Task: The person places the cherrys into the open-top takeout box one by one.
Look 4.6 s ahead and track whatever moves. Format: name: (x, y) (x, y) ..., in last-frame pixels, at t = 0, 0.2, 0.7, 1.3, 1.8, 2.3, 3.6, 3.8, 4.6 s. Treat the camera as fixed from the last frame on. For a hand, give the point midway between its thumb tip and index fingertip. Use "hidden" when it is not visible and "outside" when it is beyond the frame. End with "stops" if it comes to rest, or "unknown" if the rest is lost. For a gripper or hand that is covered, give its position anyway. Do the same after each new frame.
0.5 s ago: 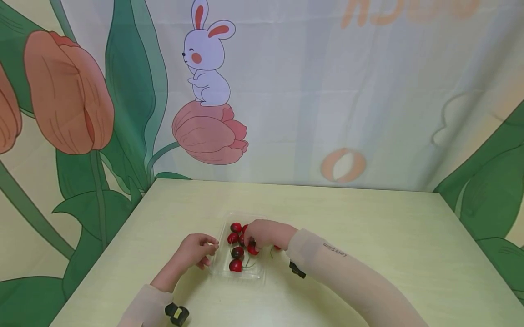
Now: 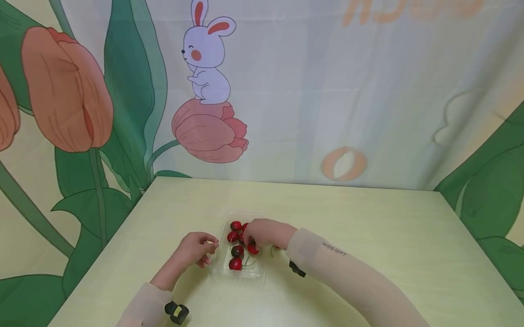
right hand: (254, 241) (253, 241) (252, 240) (251, 227) (265, 219) (276, 223) (277, 236) stops

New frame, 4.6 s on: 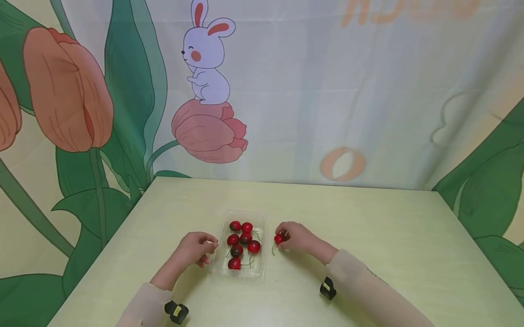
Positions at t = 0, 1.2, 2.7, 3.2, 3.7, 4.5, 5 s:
red cherry: (280, 238) (281, 220) (251, 224) (237, 236) (232, 242) (227, 248) (228, 250)
right hand: (277, 235) (279, 218) (246, 224) (238, 233) (233, 239) (228, 243) (229, 246)

